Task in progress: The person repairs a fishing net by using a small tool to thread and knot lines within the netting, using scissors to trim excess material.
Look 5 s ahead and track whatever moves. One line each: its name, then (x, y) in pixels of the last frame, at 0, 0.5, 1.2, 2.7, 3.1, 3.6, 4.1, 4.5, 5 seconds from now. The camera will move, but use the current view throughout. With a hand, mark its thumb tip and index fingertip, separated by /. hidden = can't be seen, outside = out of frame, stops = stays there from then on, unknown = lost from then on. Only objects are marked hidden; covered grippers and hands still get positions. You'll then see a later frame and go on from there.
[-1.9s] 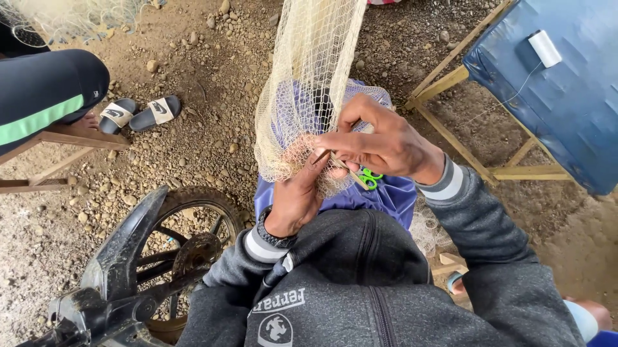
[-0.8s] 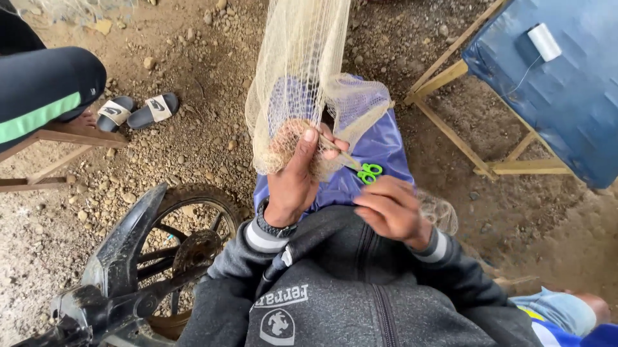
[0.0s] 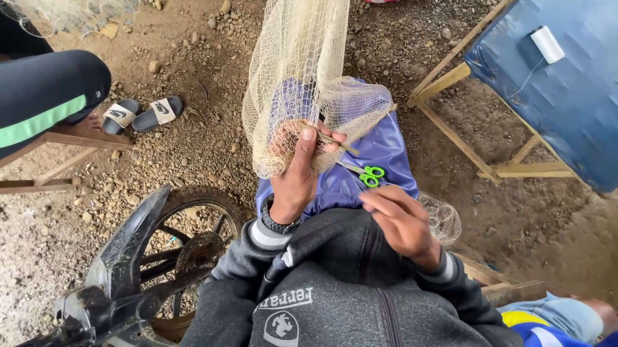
cream fishing net: (301, 92) (305, 88) (309, 87) (295, 81) (302, 77) (315, 80) (317, 79) (320, 76) (312, 81)
wooden netting needle: hidden hidden (354, 224) (321, 118) (389, 160) (514, 237) hidden hidden hidden
thin wooden gauge stick: (332, 140) (334, 144) (346, 147) (312, 148) (331, 143) (357, 136) (358, 138) (358, 129) (352, 131)
left hand: (303, 130)/(325, 133) (313, 131)/(336, 136) (320, 142)/(338, 140) (292, 136)/(318, 144) (306, 136)/(328, 133) (333, 128)/(348, 134) (333, 123)/(362, 130) (314, 114)/(343, 145) (330, 125)/(350, 125)
right hand: (369, 209)/(360, 191) (399, 177)/(382, 154) (345, 203)/(334, 198) (329, 109)/(321, 112) (319, 134)/(306, 131) (541, 267)/(544, 265) (366, 159)/(369, 132) (381, 130)/(365, 125) (372, 139)/(363, 122)

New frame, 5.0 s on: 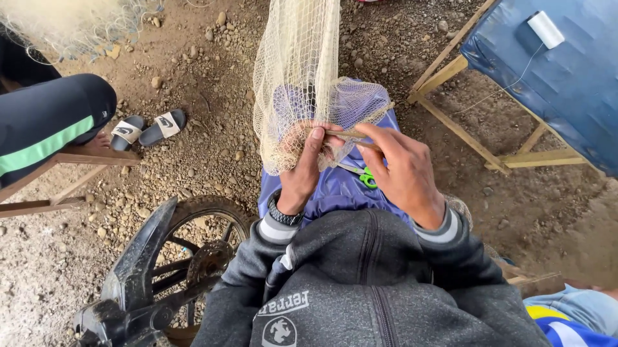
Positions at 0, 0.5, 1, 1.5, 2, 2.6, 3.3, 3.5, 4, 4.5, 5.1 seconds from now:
cream fishing net: (301, 87) (300, 87) (307, 99) (306, 99) (298, 95) (298, 94) (302, 96) (298, 92) (303, 95) (308, 100) (286, 89)
wooden netting needle: hidden (389, 144) (340, 258) (331, 215) (344, 129) (328, 137) hidden hidden hidden hidden (393, 140)
thin wooden gauge stick: (344, 134) (336, 142) (341, 165) (338, 167) (333, 169) (333, 167) (332, 169) (335, 167) (343, 162) (349, 166) (302, 130)
left hand: (322, 130)/(343, 127) (326, 131)/(343, 135) (322, 165)/(346, 162) (326, 177)/(335, 174) (308, 155)/(333, 163) (310, 160)/(333, 166) (319, 162)/(337, 162) (327, 158)/(344, 153) (332, 152)/(347, 159) (330, 157)/(353, 161) (284, 126)/(297, 124)
right hand: (364, 141)/(354, 124) (377, 142)/(369, 139) (342, 268)/(323, 213) (348, 208)/(343, 187) (350, 123)/(337, 128) (341, 126)/(328, 124) (328, 167)/(307, 144) (323, 158)/(306, 154) (431, 213)/(410, 211) (360, 211)/(340, 226) (400, 150)/(396, 139)

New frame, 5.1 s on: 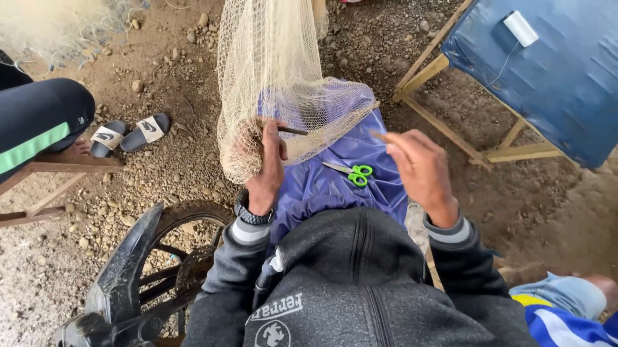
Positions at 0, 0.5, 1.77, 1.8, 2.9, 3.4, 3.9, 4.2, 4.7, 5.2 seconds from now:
cream fishing net: (272, 89) (270, 89) (270, 89) (270, 90) (278, 92) (291, 100) (281, 97) (278, 95) stops
wooden netting needle: (380, 137) (390, 153) (378, 179) (378, 179) (319, 276) (245, 281) (357, 96) (319, 127) (316, 132) (305, 135)
thin wooden gauge stick: (290, 130) (286, 131) (280, 126) (280, 126) (303, 135) (320, 150) (320, 156) (316, 157) (318, 161) (320, 162)
left hand: (272, 126)/(285, 124) (268, 130)/(287, 131) (258, 127)/(281, 122) (258, 128)/(282, 123) (278, 141)/(302, 131) (306, 161)/(330, 160) (294, 149)/(317, 146) (291, 143)/(316, 143) (292, 145)/(318, 145) (293, 141)/(320, 139)
right hand: (388, 147)/(384, 136) (381, 148)/(383, 154) (384, 186)/(378, 159) (382, 186)/(376, 161) (321, 261)/(313, 249) (249, 306)/(257, 253) (358, 79)/(349, 83) (329, 116)/(328, 117) (326, 121)/(323, 121) (310, 133)/(303, 131)

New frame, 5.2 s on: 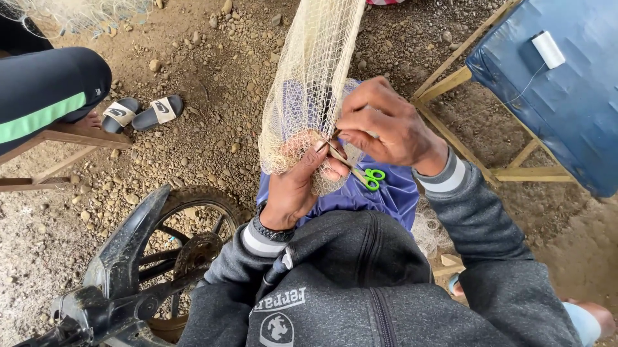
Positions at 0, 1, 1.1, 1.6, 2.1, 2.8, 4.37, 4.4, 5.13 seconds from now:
cream fishing net: (309, 89) (314, 85) (314, 82) (310, 83) (317, 89) (316, 93) (302, 76) (303, 77) (314, 79)
wooden netting needle: (335, 134) (346, 248) (435, 282) (362, 269) (326, 263) (326, 263) (321, 111) (321, 112) (501, 174)
thin wooden gauge stick: (344, 162) (342, 141) (338, 137) (332, 139) (340, 146) (341, 149) (318, 134) (319, 136) (334, 129)
left hand: (321, 138)/(345, 139) (322, 127)/(347, 148) (315, 127)/(329, 128) (301, 148)/(310, 121) (322, 138)/(342, 141) (314, 138)/(334, 143) (296, 125)/(320, 133) (298, 125)/(321, 132) (310, 122)/(335, 120)
right hand: (340, 132)/(333, 129) (342, 270)/(336, 265) (435, 303)/(410, 266) (386, 238)/(379, 218) (333, 239)/(320, 236) (329, 242)/(317, 239) (330, 105)/(328, 103) (331, 107)/(327, 105) (510, 183)/(499, 152)

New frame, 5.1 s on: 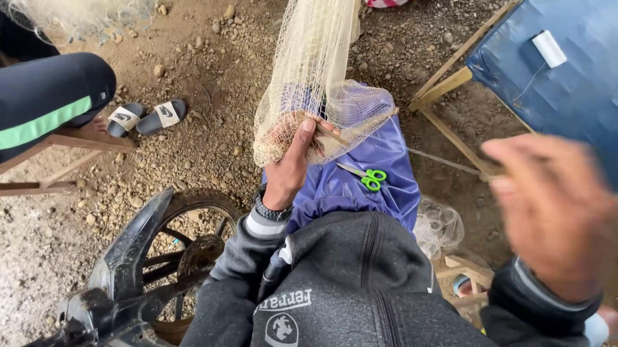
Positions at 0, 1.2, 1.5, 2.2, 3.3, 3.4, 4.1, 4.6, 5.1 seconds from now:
cream fishing net: (309, 85) (302, 75) (309, 78) (312, 93) (312, 89) (308, 89) (321, 104) (323, 91) (318, 95)
wooden netting needle: (494, 173) (397, 266) (372, 290) hidden (526, 268) (489, 266) (350, 261) (286, 280) (390, 120)
thin wooden gauge stick: (330, 133) (304, 127) (310, 131) (336, 159) (337, 143) (333, 142) (347, 163) (360, 154) (344, 159)
left hand: (306, 126)/(331, 123) (291, 122)/(307, 123) (302, 137)/(323, 129) (315, 142)/(331, 148) (318, 139)/(344, 139) (318, 135)/(340, 131) (329, 154)/(351, 154) (330, 192)/(349, 164) (324, 147)/(339, 150)
right hand: (503, 182)/(492, 152) (366, 228)/(344, 224) (349, 298)/(314, 271) (396, 82)/(395, 79) (509, 262)/(466, 234) (461, 195)/(450, 196) (346, 239)/(327, 235) (288, 290)/(279, 227) (406, 105)/(399, 102)

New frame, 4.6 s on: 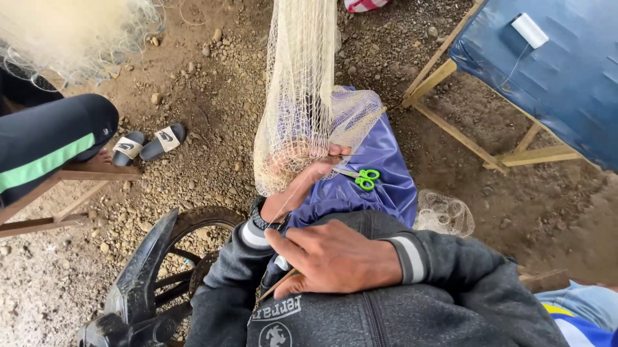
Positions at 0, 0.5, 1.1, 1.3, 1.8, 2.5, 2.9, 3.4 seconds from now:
cream fishing net: (301, 98) (296, 103) (292, 108) (293, 107) (292, 106) (290, 102) stops
wooden netting needle: (278, 283) (366, 120) (323, 141) (324, 137) (320, 142) hidden hidden hidden
thin wooden gauge stick: (344, 155) (328, 161) (329, 169) (330, 169) (331, 173) hidden hidden (317, 151)
left hand: (318, 195)/(334, 166) (307, 151)/(322, 154) (303, 152)/(321, 155) (305, 153)/(323, 156) (304, 155)/(323, 159) (300, 156)/(305, 151) (300, 161)/(312, 153) (295, 142)/(316, 144)
right hand: (280, 293)/(269, 233) (379, 103)/(372, 102) (335, 128)/(332, 131) (337, 125)/(332, 128) (329, 134)/(323, 135) (296, 149)/(307, 151) (303, 167)/(298, 167) (404, 248)/(396, 235)

